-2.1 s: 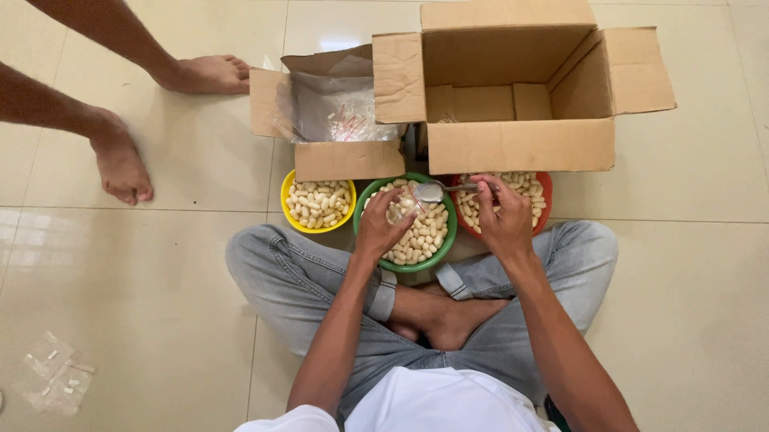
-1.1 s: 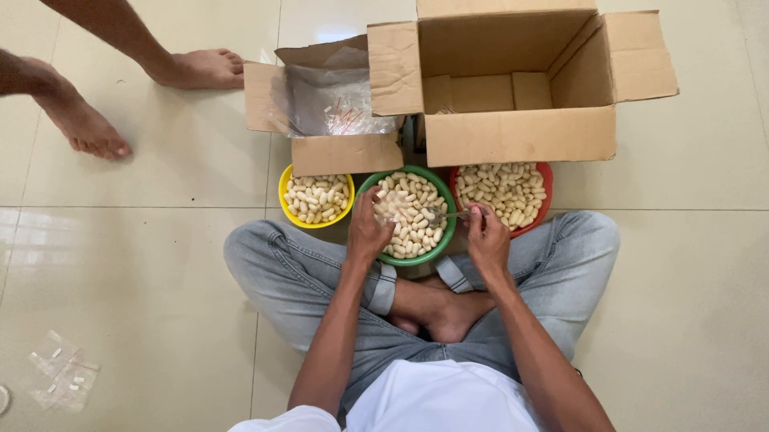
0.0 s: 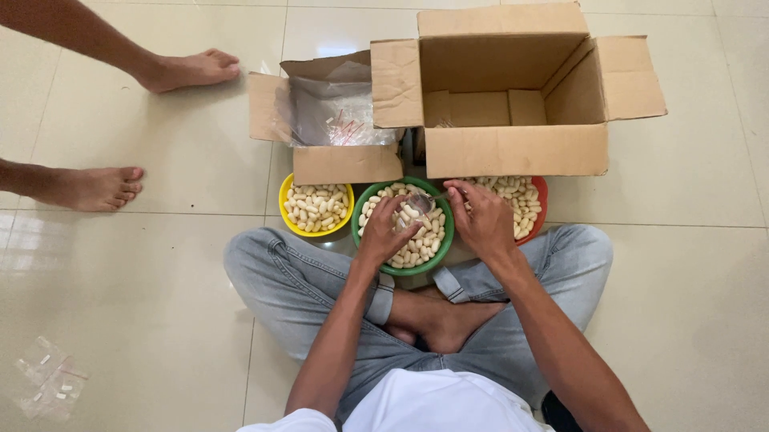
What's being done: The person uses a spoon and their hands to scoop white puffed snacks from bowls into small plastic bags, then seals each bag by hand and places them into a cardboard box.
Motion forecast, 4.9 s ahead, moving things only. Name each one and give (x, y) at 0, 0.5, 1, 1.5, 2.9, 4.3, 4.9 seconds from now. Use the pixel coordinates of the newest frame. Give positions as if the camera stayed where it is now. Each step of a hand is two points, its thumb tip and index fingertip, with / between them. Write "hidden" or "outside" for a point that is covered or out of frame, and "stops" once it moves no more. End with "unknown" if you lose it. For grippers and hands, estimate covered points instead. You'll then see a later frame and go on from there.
metal spoon: (434, 198) (440, 190) (457, 210) (452, 219) (458, 198) (440, 196) (440, 199)
small clear zip bag: (406, 216) (401, 209) (370, 206) (371, 204) (393, 214) stops
left hand: (421, 229)/(409, 200) (419, 220)/(399, 194) (380, 218)/(372, 198) (375, 209)/(368, 193) (383, 206)/(387, 205) (394, 213)/(396, 207) (399, 215)/(395, 207)
right hand: (452, 191)/(448, 186) (480, 193)/(468, 189) (479, 216)/(471, 210) (482, 217)/(470, 213) (499, 185)/(484, 185) (464, 185)/(455, 184) (469, 192)/(459, 188)

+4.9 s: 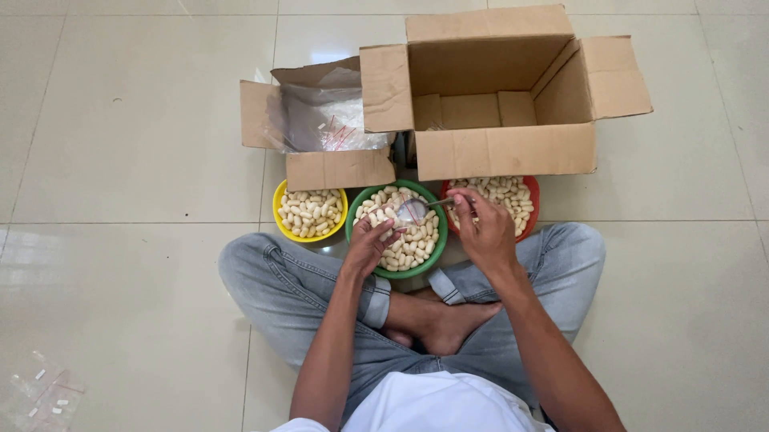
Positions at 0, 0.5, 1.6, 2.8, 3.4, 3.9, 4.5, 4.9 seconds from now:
metal spoon: (431, 204) (461, 206) (457, 219) (433, 197) (429, 194) (470, 212) (478, 240) (473, 241)
left hand: (392, 221)/(388, 213) (382, 217)/(377, 210) (378, 220)/(372, 210) (383, 222)/(386, 209) (382, 225)/(384, 212) (378, 220)/(384, 212) (377, 219)/(385, 208) (381, 220)/(388, 214)
right hand: (459, 196)/(449, 193) (503, 210)/(488, 204) (494, 212)/(481, 210) (460, 183)/(450, 183) (465, 196)/(451, 191) (519, 216)/(504, 210) (519, 239)/(507, 236) (513, 240)/(501, 236)

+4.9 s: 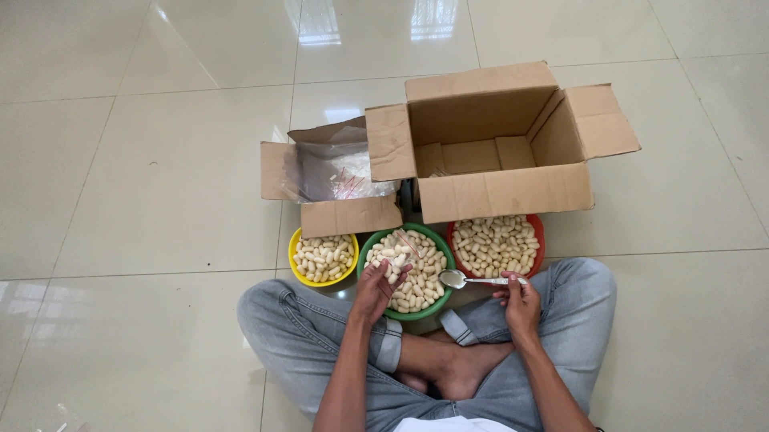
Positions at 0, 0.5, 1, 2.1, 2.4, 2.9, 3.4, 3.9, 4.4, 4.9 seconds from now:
metal spoon: (477, 280) (476, 281) (474, 282) (436, 253) (448, 252) (440, 240) (400, 228) (400, 241) (415, 237) (460, 226)
left hand: (386, 263)/(392, 257) (390, 266)/(392, 252) (387, 264)/(390, 252) (383, 260)/(378, 251) (388, 263)/(380, 250) (394, 263)/(387, 250) (385, 259)/(382, 246) (392, 264)/(383, 242) (401, 262)/(399, 247) (388, 246)/(388, 235)
right hand: (515, 277)/(504, 274) (514, 278)/(502, 276) (513, 278)/(501, 275) (462, 251)/(453, 247) (479, 245)/(467, 242) (474, 228)/(461, 226) (418, 219)/(415, 213) (431, 244)/(421, 239) (453, 241)/(444, 236) (511, 235)/(499, 227)

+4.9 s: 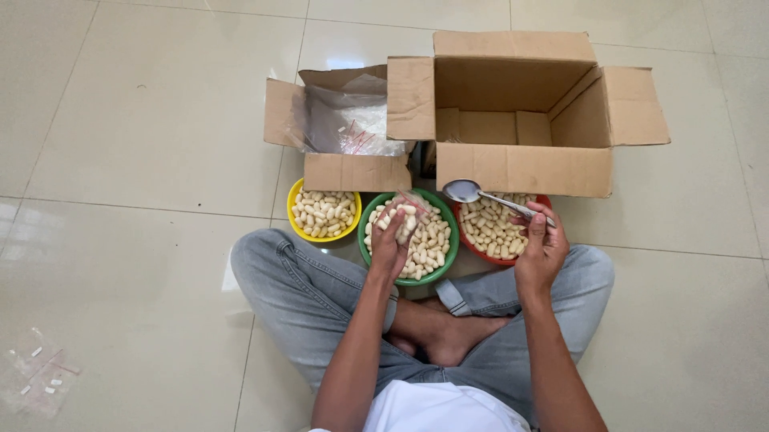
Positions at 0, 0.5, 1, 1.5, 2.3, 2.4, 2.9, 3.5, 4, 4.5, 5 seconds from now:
metal spoon: (490, 198) (447, 233) (468, 240) (468, 240) (442, 238) (438, 235) (444, 232) (438, 223) (455, 224) (467, 206) (451, 206)
small clear zip bag: (402, 218) (412, 199) (452, 210) (446, 218) (385, 218) (383, 219) (381, 221) (382, 227) (393, 231) (417, 235) (423, 233)
left hand: (402, 210)/(403, 199) (419, 212)/(399, 178) (470, 223)/(448, 192) (461, 227)/(453, 207) (399, 235)/(386, 208) (402, 239)/(386, 212) (395, 232)/(385, 214) (399, 237)/(387, 221) (404, 247)/(388, 222) (428, 254)/(418, 225) (436, 251)/(427, 223)
right hand: (541, 213)/(527, 203) (459, 249)/(474, 241) (472, 208)/(474, 187) (463, 215)/(465, 203) (467, 241)/(463, 255) (458, 242)/(457, 249) (464, 234)/(474, 228) (456, 221)/(455, 216) (480, 221)/(481, 213) (495, 198)/(496, 188) (463, 201)/(460, 194)

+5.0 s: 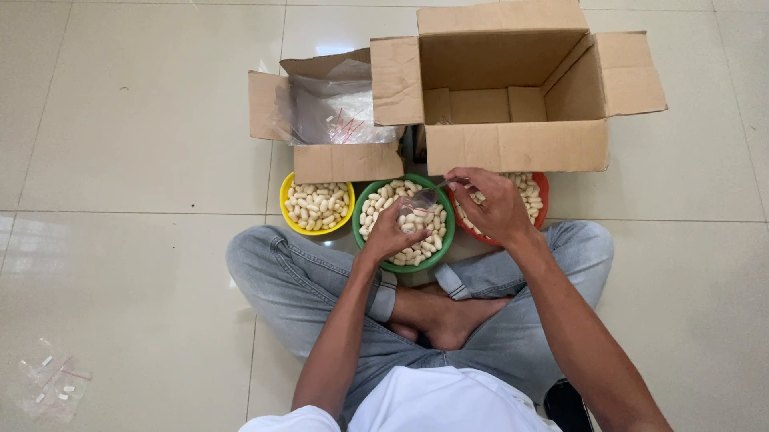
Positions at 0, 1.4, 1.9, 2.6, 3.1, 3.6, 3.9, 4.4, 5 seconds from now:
metal spoon: (436, 190) (485, 186) (432, 223) stops
small clear zip bag: (416, 218) (412, 204) (416, 203) (452, 209) (464, 208) (470, 218) stops
left hand: (430, 236)/(420, 208) (419, 194)/(423, 195) (412, 188)/(418, 188) (442, 194)/(439, 191) (452, 198)/(448, 195) (473, 212)/(467, 209) (475, 213)/(470, 209) stops
right hand: (452, 183)/(449, 175) (523, 181)/(525, 175) (459, 228)/(470, 223) (482, 189)/(481, 189) (495, 184)/(490, 189) (485, 205)/(479, 209) (484, 205)/(482, 209) (481, 206)/(478, 211) (485, 202)/(484, 205)

